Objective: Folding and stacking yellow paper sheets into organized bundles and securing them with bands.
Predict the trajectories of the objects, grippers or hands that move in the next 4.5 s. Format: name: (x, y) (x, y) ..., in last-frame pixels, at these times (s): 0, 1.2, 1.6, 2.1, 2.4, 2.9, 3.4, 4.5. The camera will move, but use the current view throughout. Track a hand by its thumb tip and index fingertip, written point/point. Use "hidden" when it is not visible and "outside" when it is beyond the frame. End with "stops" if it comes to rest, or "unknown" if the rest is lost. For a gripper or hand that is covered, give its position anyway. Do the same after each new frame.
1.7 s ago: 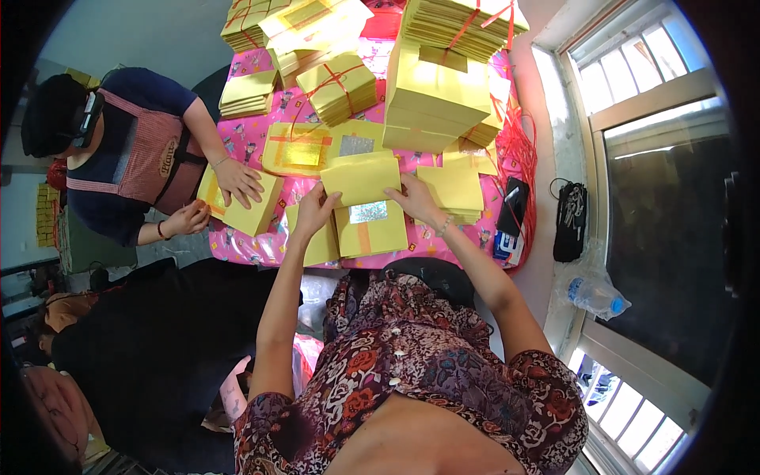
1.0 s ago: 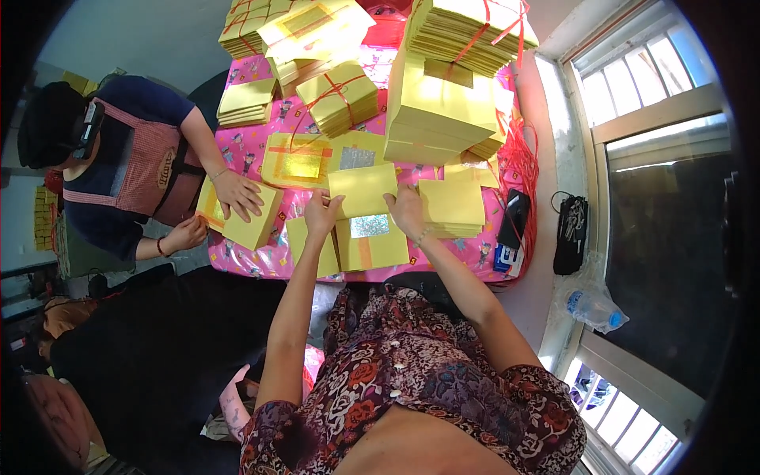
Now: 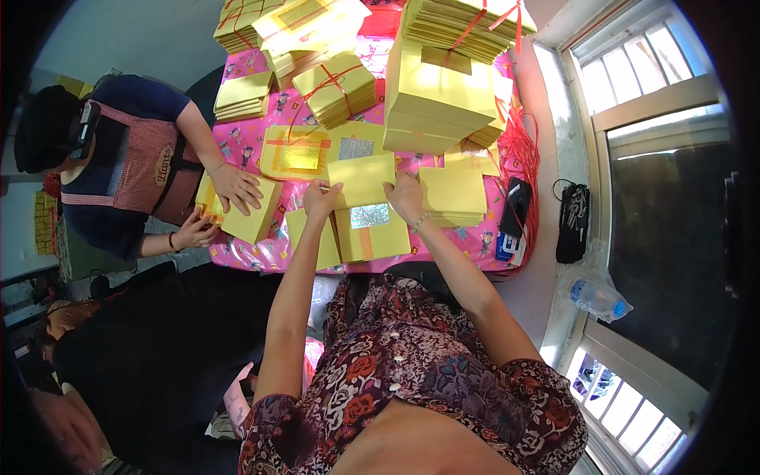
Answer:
yellow paper sheets with silver foil: (361, 180) (364, 178) (365, 176) (364, 175) (366, 176) (363, 176) (362, 175) (443, 191)
left hand: (341, 185)/(327, 187) (364, 196)/(346, 181) (364, 197)/(346, 182) (360, 201)/(345, 182) (354, 206)/(342, 187) (352, 205)/(335, 188) (334, 191)/(324, 188) (421, 209)/(410, 195)
right hand: (386, 185)/(398, 179) (387, 182)/(399, 175) (377, 202)/(382, 193) (371, 204)/(380, 192) (370, 207)/(380, 192) (368, 208)/(377, 189) (370, 202)/(381, 189) (463, 205)/(476, 196)

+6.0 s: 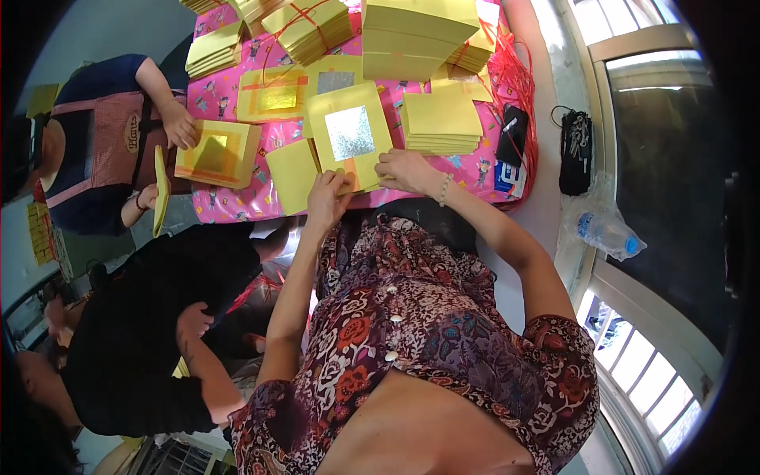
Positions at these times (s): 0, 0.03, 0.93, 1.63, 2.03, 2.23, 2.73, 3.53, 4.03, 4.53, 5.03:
yellow paper sheets with silver foil: (349, 134) (348, 134) (348, 134) (345, 130) (340, 117) (341, 116) (342, 111) stops
left hand: (350, 196)/(346, 182) (349, 195)/(346, 182) (346, 189)/(342, 186) (346, 182)/(340, 178) (327, 147)/(321, 136) (324, 136)/(318, 131) (325, 125)/(313, 124) (324, 123)/(307, 120) (325, 122)/(307, 119) (329, 121)/(317, 113) (348, 129)/(332, 113)
right hand: (384, 185)/(386, 175) (384, 185)/(387, 175) (381, 177)/(387, 173) (380, 169)/(383, 162) (371, 128)/(371, 112) (372, 126)/(379, 111) (366, 110)/(382, 109) (367, 109)/(383, 107) (368, 108)/(384, 106) stops

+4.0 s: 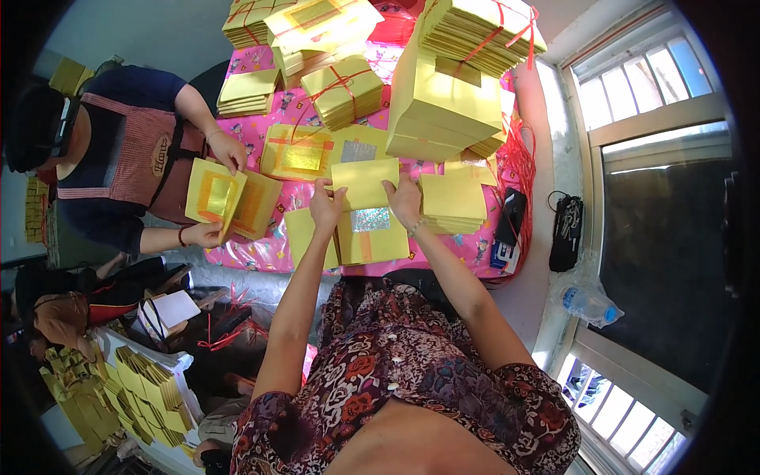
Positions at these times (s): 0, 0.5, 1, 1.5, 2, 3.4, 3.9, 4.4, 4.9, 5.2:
yellow paper sheets with silver foil: (365, 184) (365, 182) (367, 181) (370, 180) (370, 183) (420, 175) (443, 198) (443, 198) (455, 192) (455, 192)
yellow paper sheets with silver foil: (370, 224) (370, 224) (370, 224) (370, 224) (370, 224) (370, 224) (370, 224) (370, 224) (370, 224) (374, 209)
left hand: (344, 189)/(329, 183) (348, 189)/(339, 179) (364, 198)/(351, 182) (364, 200)/(353, 185) (348, 207)/(347, 204) (378, 189)/(379, 178) (417, 207)/(408, 198) (417, 210)/(406, 194) (399, 210)/(391, 197) (365, 260)/(361, 243)
right hand: (384, 182)/(398, 181) (382, 182)/(398, 177) (384, 180)/(400, 178) (376, 206)/(381, 197) (371, 211)/(380, 202) (446, 191)/(451, 186) (466, 213)/(472, 207) (467, 212)/(476, 208) (455, 207)/(463, 203) (394, 259)/(390, 238)

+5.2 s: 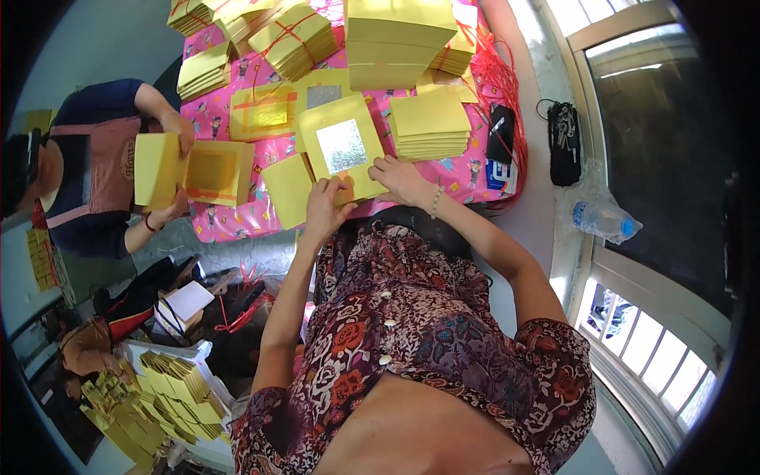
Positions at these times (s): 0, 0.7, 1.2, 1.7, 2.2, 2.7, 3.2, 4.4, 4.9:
yellow paper sheets with silver foil: (341, 146) (340, 154) (341, 151) (336, 146) (324, 119) (322, 117) (323, 120) (329, 121) (336, 117)
left hand: (352, 205)/(343, 188) (345, 198)/(339, 195) (346, 196)/(340, 195) (342, 192)/(337, 188) (317, 147)/(315, 142) (319, 148)/(310, 147) (319, 148)/(305, 144) (329, 146)/(321, 136) (339, 147)/(325, 137)
right hand: (383, 198)/(374, 176) (377, 185)/(384, 179) (376, 183)/(385, 179) (377, 179)/(378, 172) (361, 112)/(370, 98) (362, 126)/(374, 120) (363, 127)/(376, 119) (358, 123)/(373, 114) (352, 145)/(354, 136)

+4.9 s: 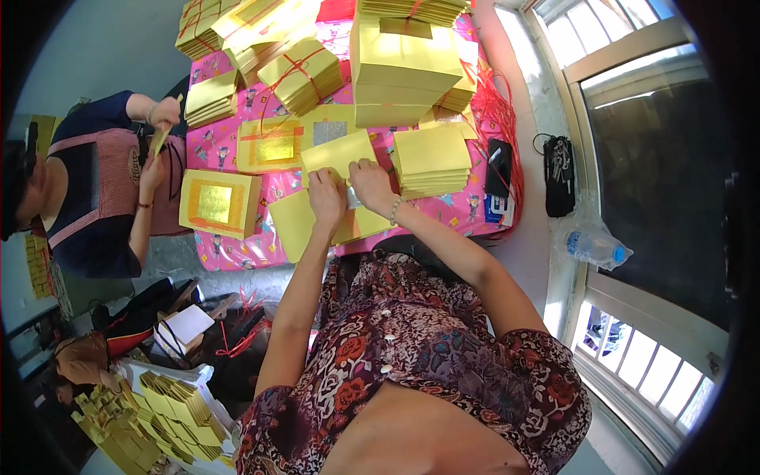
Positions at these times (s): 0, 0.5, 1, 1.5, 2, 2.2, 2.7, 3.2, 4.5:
yellow paper sheets with silver foil: (340, 157) (340, 160) (336, 160) (337, 160) (336, 160) (348, 158) (415, 147) (417, 156) (424, 153)
left hand: (342, 182)/(329, 172) (332, 188)/(326, 184) (319, 194)/(316, 192) (322, 192)/(317, 193) (311, 182)/(300, 178) (316, 184)/(312, 175) (390, 160)/(386, 156) (394, 173)/(387, 167) (359, 208)/(360, 197)
right hand: (354, 181)/(357, 173) (354, 184)/(359, 177) (347, 187)/(354, 180) (346, 188)/(350, 167) (345, 188)/(350, 172) (376, 177)/(384, 152) (449, 153)/(455, 144) (449, 162)/(454, 153) (421, 181)/(423, 159)

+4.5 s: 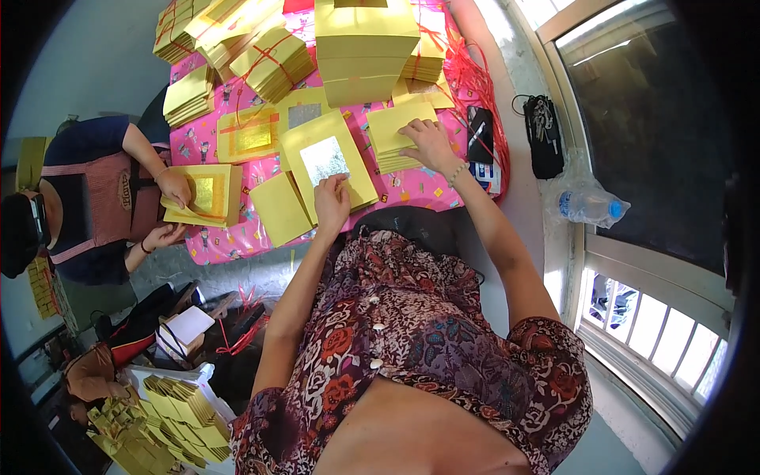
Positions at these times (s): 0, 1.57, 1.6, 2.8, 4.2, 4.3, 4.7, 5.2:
yellow paper sheets with silver foil: (403, 125) (403, 125) (403, 125) (406, 133) (405, 154) stops
stack of folded yellow paper: (403, 138) (403, 138) (403, 138) (399, 137) (400, 148) (398, 148) (391, 148) (398, 148)
left hand: (341, 187)/(342, 176) (347, 193)/(348, 180) (346, 193)/(348, 180) (400, 161)/(377, 138) (394, 155)/(369, 148) (390, 154)/(367, 148) (391, 155)/(372, 149) (394, 153)/(355, 121)
right hand: (403, 154)/(403, 132) (403, 167)/(402, 133) (403, 167)/(401, 133) (431, 135)/(428, 140) (415, 152)/(417, 142) (412, 145)/(412, 137) (403, 143)/(398, 138) (415, 144)/(421, 135)

